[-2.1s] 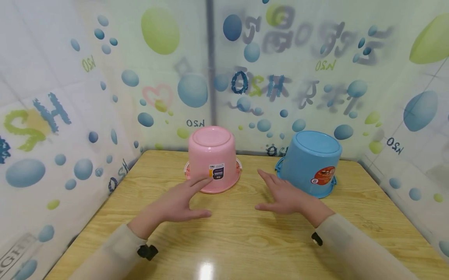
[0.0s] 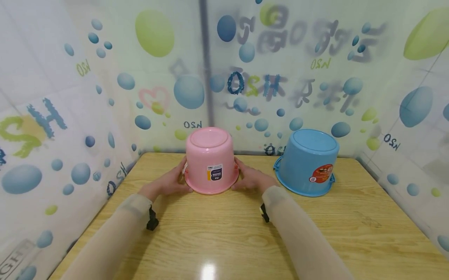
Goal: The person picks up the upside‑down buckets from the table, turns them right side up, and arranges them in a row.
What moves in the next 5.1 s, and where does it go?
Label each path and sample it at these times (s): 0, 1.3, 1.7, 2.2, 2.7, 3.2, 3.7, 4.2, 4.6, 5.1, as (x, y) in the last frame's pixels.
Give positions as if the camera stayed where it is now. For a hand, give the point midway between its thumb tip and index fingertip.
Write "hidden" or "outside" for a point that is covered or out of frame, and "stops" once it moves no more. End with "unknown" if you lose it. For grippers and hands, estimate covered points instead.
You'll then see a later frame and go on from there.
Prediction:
pink plastic bucket: (210, 160) (207, 156) (207, 150) (207, 146) (205, 148) (203, 148) (208, 148) (207, 152) stops
left hand: (187, 171) (182, 169) (180, 163) (179, 157) (172, 149) (172, 149) (176, 154) (174, 152) (173, 149) (175, 144)
right hand: (228, 171) (226, 168) (227, 168) (229, 168) (231, 159) (232, 155) (235, 152) (234, 151) (234, 147) (234, 144)

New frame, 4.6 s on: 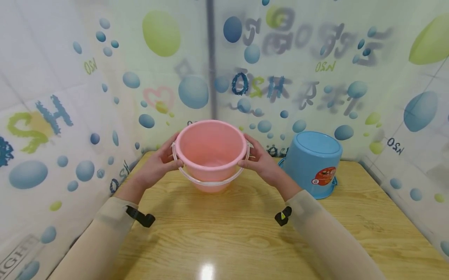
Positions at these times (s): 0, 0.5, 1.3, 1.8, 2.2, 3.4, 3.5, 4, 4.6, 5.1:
left hand: (177, 148) (179, 143) (183, 142) (182, 139) (182, 137) (173, 139) (173, 142) (179, 168) (206, 195) (243, 197)
right hand: (238, 147) (238, 144) (236, 142) (235, 139) (234, 137) (238, 142) (239, 144) (245, 165) (269, 184) (302, 188)

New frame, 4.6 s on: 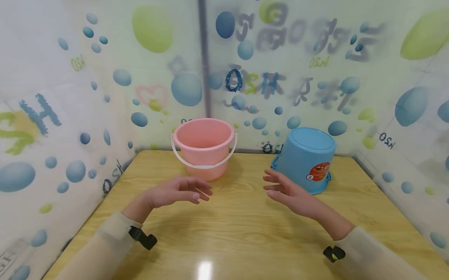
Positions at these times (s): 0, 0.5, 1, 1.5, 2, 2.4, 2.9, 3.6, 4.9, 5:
blue plastic bucket: (305, 159) (305, 159) (305, 159) (305, 159) (305, 159) (305, 159) (306, 160) (306, 155) (307, 144) (306, 145)
left hand: (201, 193) (239, 195) (263, 180) (276, 168) (278, 168) (277, 168) (277, 167) (279, 162) (275, 142) (274, 142)
right hand: (265, 181) (297, 185) (329, 178) (328, 179) (322, 177) (319, 178) (319, 178) (321, 169) (333, 155) (333, 156)

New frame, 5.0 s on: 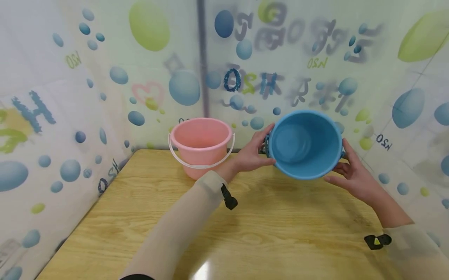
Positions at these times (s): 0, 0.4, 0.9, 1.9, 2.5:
blue plastic bucket: (304, 145) (303, 148) (303, 162) (298, 157) (298, 154)
right hand: (331, 157) (331, 158) (336, 154) (326, 146) (326, 142)

